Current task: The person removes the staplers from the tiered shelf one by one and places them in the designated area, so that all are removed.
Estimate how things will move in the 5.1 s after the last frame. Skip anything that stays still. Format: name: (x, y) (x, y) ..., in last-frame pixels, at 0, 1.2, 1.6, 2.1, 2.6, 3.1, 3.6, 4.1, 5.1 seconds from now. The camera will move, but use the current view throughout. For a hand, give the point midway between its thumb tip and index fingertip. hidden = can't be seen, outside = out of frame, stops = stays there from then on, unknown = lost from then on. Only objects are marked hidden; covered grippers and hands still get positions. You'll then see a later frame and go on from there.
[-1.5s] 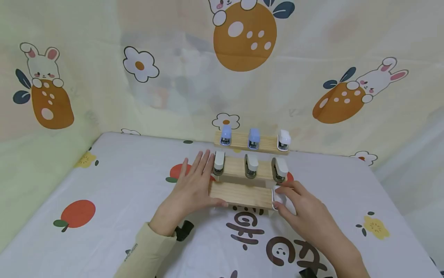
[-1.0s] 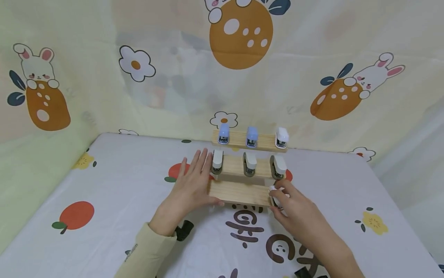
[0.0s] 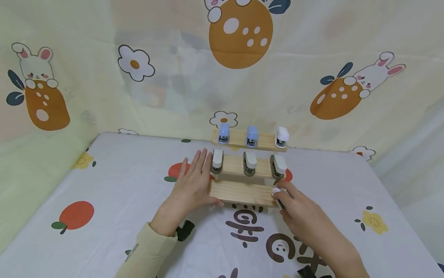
small white stapler: (279, 197) (306, 192) (306, 180) (299, 176) (298, 180) stops
right hand: (284, 203) (303, 191) (303, 179) (298, 176) (297, 180) (295, 183) (294, 184) (298, 173) (290, 166)

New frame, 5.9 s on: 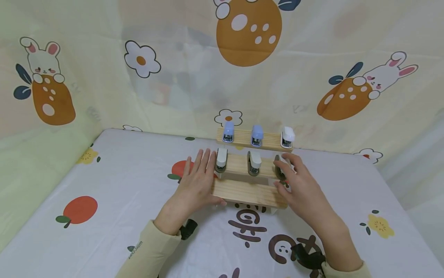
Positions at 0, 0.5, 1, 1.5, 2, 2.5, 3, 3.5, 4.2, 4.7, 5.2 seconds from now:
cream and olive stapler: (282, 168) (283, 167) (283, 167) (292, 168) (307, 164) (316, 164) (321, 168) (328, 172) (327, 179) (324, 184) (323, 186)
right hand: (280, 172) (280, 170) (285, 170) (295, 171) (308, 167) (317, 167) (322, 168) (326, 171) (327, 178) (325, 183) (325, 186)

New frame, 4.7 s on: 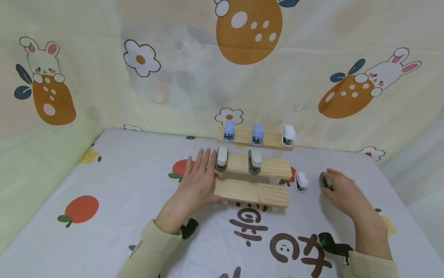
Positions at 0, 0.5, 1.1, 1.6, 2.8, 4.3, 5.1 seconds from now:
right hand: (327, 181) (326, 184) (330, 173) (325, 166) (268, 164) (256, 163) (260, 162)

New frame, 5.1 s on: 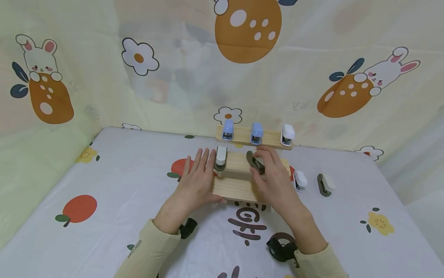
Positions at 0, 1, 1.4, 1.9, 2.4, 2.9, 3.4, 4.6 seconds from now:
cream and olive stapler: (255, 161) (263, 167) (276, 170) (290, 165) (306, 162) (325, 165) (340, 167) (350, 180)
right hand: (259, 161) (265, 164) (277, 165) (291, 163) (306, 160) (324, 163) (338, 163) (348, 176)

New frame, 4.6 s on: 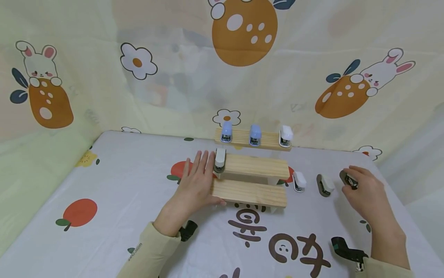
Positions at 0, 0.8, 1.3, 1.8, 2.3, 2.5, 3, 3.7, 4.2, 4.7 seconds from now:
cream and olive stapler: (349, 180) (346, 186) (346, 189) (348, 190) (345, 187) stops
right hand: (347, 177) (347, 185) (346, 189) (352, 186) (351, 181) (350, 179) (350, 184) (351, 168) (325, 166) (295, 163)

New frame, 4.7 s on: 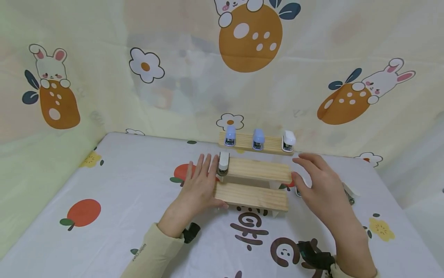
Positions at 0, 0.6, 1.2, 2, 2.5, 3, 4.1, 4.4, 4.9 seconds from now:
cream and olive stapler: (223, 164) (223, 164) (223, 164) (223, 164) (223, 164) (231, 166) (239, 167) (245, 168) (254, 172)
right hand: (297, 168) (271, 165) (249, 162) (227, 165) (226, 166) (235, 166) (243, 166) (249, 166) (256, 170)

